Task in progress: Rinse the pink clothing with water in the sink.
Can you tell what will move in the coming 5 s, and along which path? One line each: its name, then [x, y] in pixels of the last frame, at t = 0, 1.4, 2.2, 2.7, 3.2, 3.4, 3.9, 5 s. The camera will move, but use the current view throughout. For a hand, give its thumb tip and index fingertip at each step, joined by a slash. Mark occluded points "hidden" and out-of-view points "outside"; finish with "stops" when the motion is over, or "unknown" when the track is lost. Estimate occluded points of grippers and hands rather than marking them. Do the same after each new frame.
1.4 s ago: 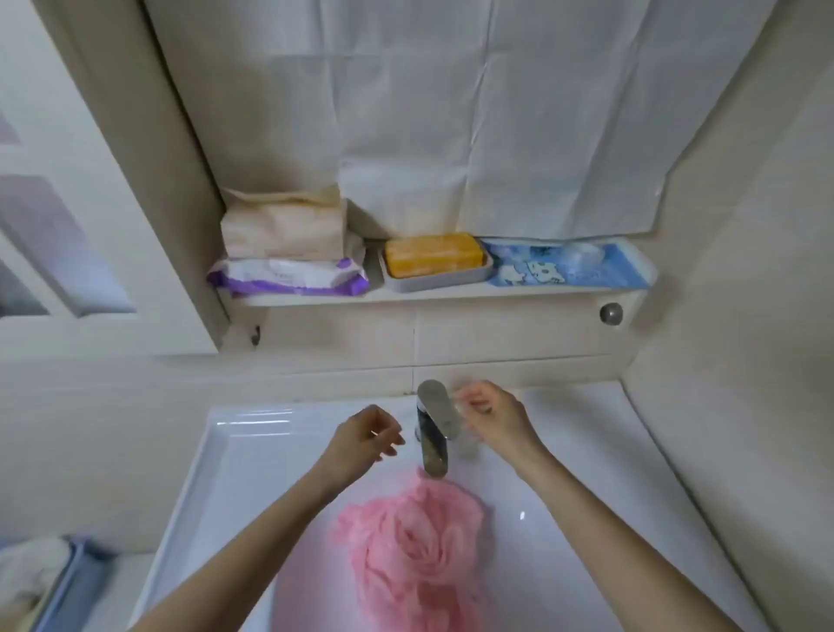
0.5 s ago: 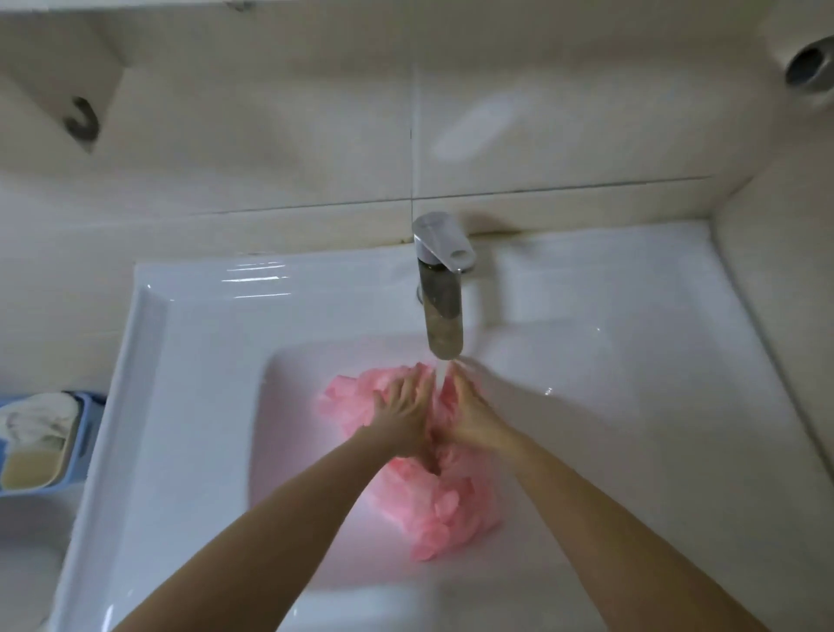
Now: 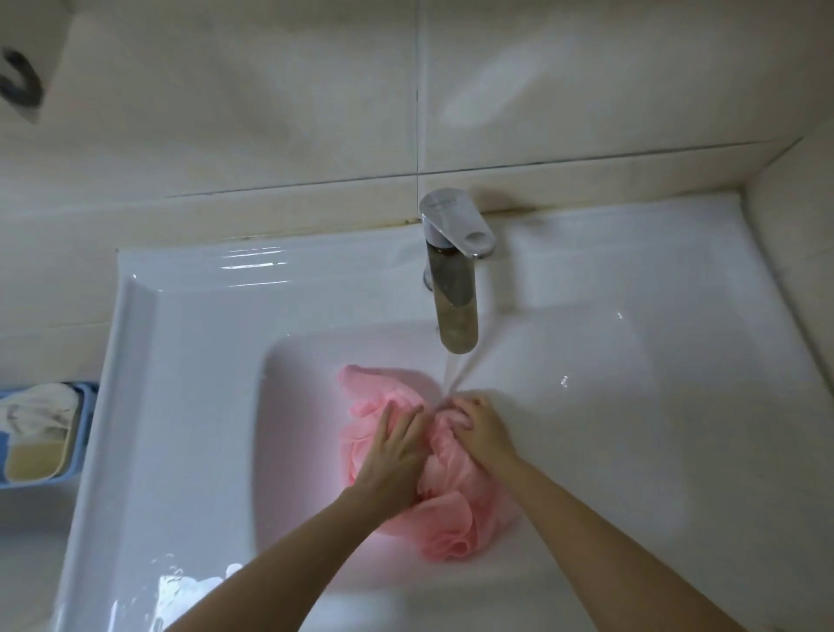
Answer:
pink clothing: [430, 469] [444, 447] [469, 464] [459, 444] [450, 445] [451, 446] [451, 435] [443, 434]
left hand: [425, 487]/[426, 456] [449, 492]/[432, 409] [450, 450]/[449, 392] [458, 463]/[435, 430] [452, 430]/[457, 400] [447, 441]/[441, 420] [446, 395]/[439, 404] [430, 388]/[434, 390]
right hand: [454, 427]/[446, 412] [465, 501]/[462, 432] [461, 445]/[478, 456] [448, 447]/[459, 415] [463, 412]/[471, 379] [454, 444]/[446, 417] [457, 380]/[459, 402] [462, 375]/[459, 394]

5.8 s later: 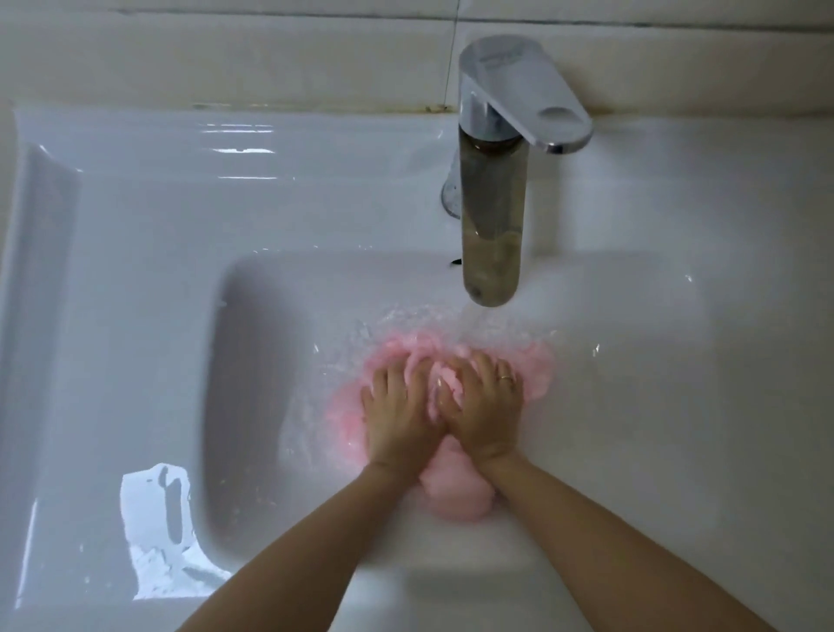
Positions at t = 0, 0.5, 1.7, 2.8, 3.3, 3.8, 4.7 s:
pink clothing: [443, 414] [436, 392] [453, 406] [433, 436] [429, 428] [444, 384] [449, 374]
chrome faucet handle: [525, 93] [525, 93] [518, 98] [514, 127] stops
left hand: [438, 394]/[421, 364] [450, 332]/[436, 335] [449, 444]/[444, 361] [417, 433]/[403, 400] [417, 454]/[423, 403] [486, 466]/[468, 373] [449, 394]/[547, 467]
right hand: [447, 375]/[455, 366] [475, 314]/[468, 329] [540, 243]/[566, 114] [439, 426]/[441, 397] [451, 396]/[439, 404] [491, 326]/[452, 334] [507, 289]/[456, 307]

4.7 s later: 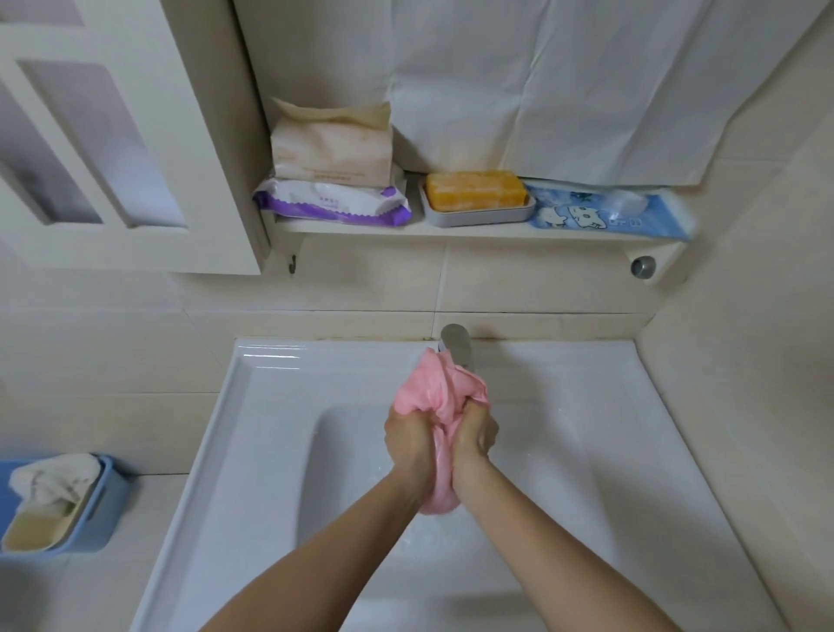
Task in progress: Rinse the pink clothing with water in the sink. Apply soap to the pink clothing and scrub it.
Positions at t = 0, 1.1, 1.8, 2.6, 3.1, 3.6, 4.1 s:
pink clothing: [440, 410] [431, 406] [401, 406] [242, 472] [245, 468] [247, 473] [245, 478]
orange soap bar: [476, 190] [476, 190] [476, 190] [476, 190] [476, 190] [469, 190] [375, 289]
gray soap dish: [477, 214] [477, 214] [477, 214] [477, 214] [477, 214] [460, 212] [301, 312]
left hand: [440, 407]/[459, 411] [421, 425]/[436, 416] [392, 424]/[403, 424] [273, 507]/[279, 462] [302, 443]/[285, 419] [300, 453]/[286, 418] [296, 470]/[281, 422]
right hand: [455, 392]/[442, 400] [442, 399]/[439, 405] [416, 396]/[399, 402] [281, 484]/[262, 475] [394, 429]/[372, 425] [465, 249]/[471, 213] [386, 317]/[383, 299]

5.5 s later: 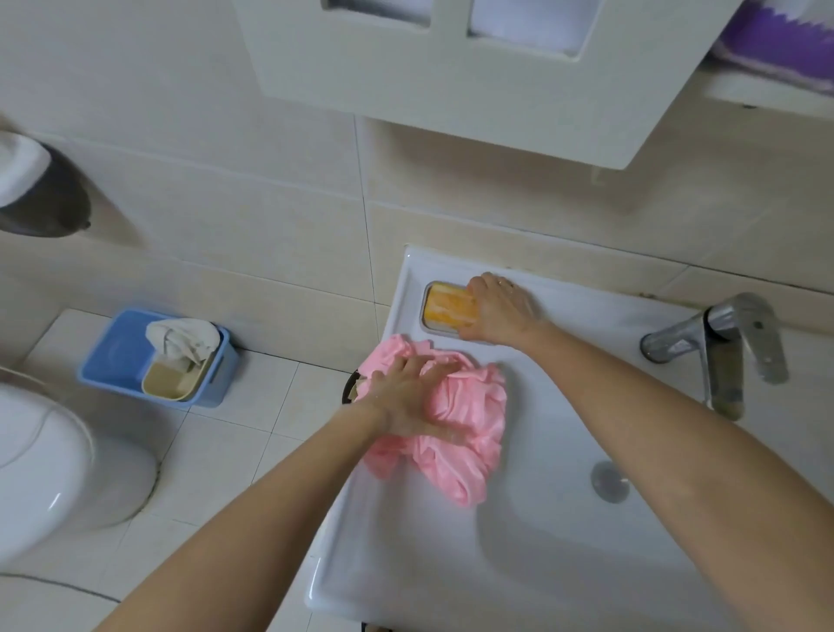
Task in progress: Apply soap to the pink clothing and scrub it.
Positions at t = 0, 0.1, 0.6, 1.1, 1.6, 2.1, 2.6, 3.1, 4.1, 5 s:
pink clothing: [437, 414] [436, 418] [439, 447] [425, 457] [425, 454] [426, 450] [433, 446] [443, 436] [432, 422] [431, 397]
orange soap bar: [452, 308] [454, 305] [510, 360] [474, 413] [486, 377] [476, 395] [463, 360] [563, 347] [431, 431] [448, 331]
gray soap dish: [451, 314] [482, 310] [482, 310] [482, 310] [482, 310] [482, 310] [482, 310] [541, 332] [574, 342] [574, 342]
left hand: [461, 446]/[456, 362] [432, 452]/[452, 362] [435, 379]/[425, 413] [452, 496]/[410, 461] [437, 483]/[407, 427] [429, 476]/[395, 421] [438, 477]/[395, 424] [441, 459]/[427, 414] [430, 457]/[394, 410] [416, 448]/[394, 411]
right hand: [459, 331]/[473, 289] [461, 327]/[477, 287] [512, 368]/[504, 360] [470, 431]/[472, 394] [476, 396]/[470, 361] [468, 421]/[461, 383] [464, 350]/[468, 331] [559, 321]/[550, 339] [418, 451]/[418, 406] [444, 355]/[438, 328]

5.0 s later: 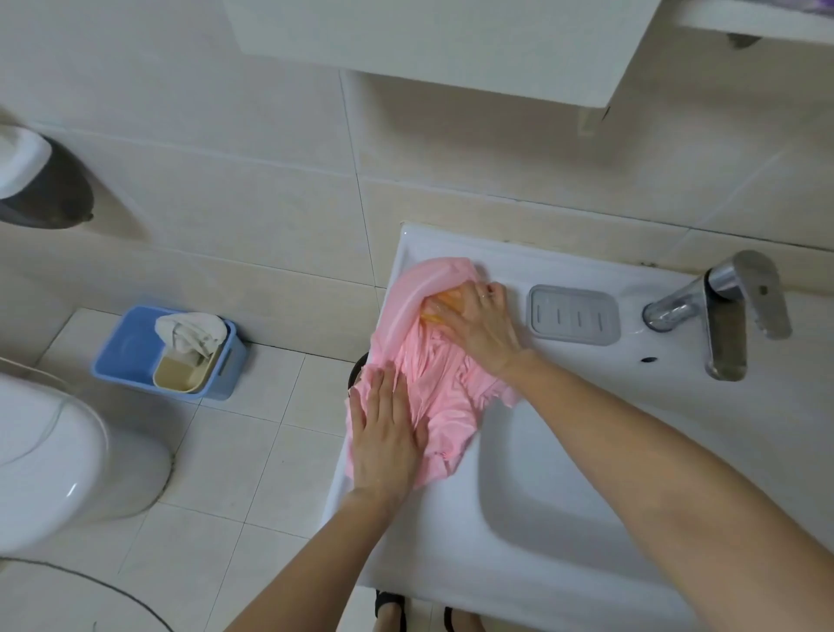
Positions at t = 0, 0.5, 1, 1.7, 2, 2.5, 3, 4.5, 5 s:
orange soap bar: [446, 306] [535, 374] [497, 275] [398, 355] [410, 310] [408, 403] [452, 269] [474, 403] [412, 416]
left hand: [416, 421]/[394, 387] [432, 409]/[425, 370] [417, 403]/[380, 381] [424, 417]/[406, 392] [419, 422]/[408, 388] [416, 431]/[386, 396] [400, 453]/[383, 402] [383, 424]/[386, 442] [431, 452]/[399, 400]
right hand: [443, 330]/[436, 304] [549, 347]/[523, 351] [519, 255]/[478, 267] [390, 373]/[375, 345] [405, 326]/[394, 300] [405, 420]/[386, 386] [444, 279]/[440, 251] [473, 372]/[457, 370] [403, 434]/[388, 398]

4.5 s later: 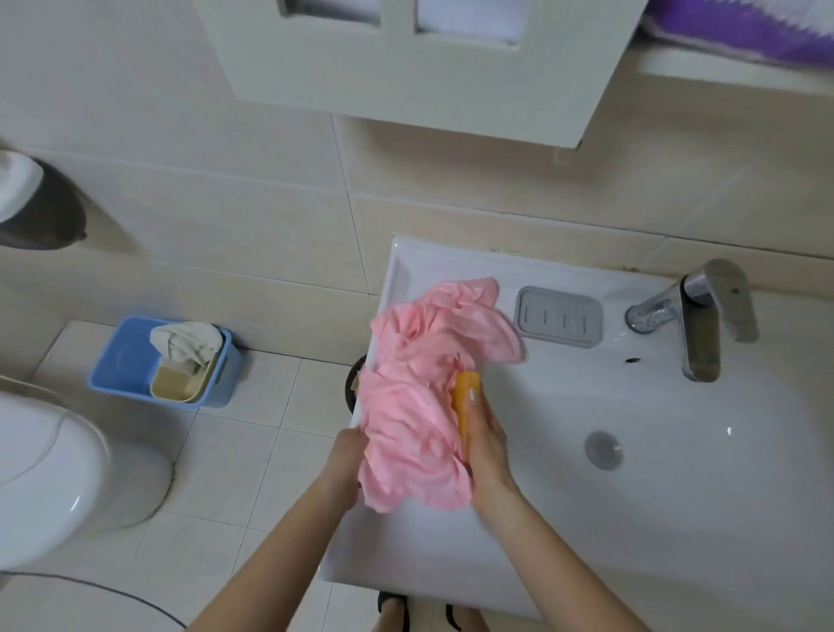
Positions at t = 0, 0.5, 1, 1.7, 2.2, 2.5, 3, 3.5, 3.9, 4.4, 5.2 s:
pink clothing: [424, 388] [425, 383] [424, 395] [435, 401] [425, 411] [462, 407] [442, 374] [430, 372] [418, 383] [424, 377] [425, 371]
orange soap bar: [467, 410] [409, 425] [455, 282] [524, 410] [491, 383] [489, 410] [485, 454] [457, 392] [483, 420] [429, 285] [430, 287]
left hand: [381, 433]/[385, 451] [427, 458]/[395, 408] [426, 475]/[395, 426] [389, 404]/[386, 385] [435, 388]/[429, 394] [473, 339]/[481, 333] [398, 323]/[395, 294] [450, 314]/[437, 271] [436, 457]/[439, 417] [420, 480]/[419, 470] [406, 475]/[421, 431]
right hand: [465, 382]/[450, 378] [400, 442]/[385, 409] [451, 292]/[448, 263] [535, 384]/[524, 379] [483, 341]/[458, 363] unknown

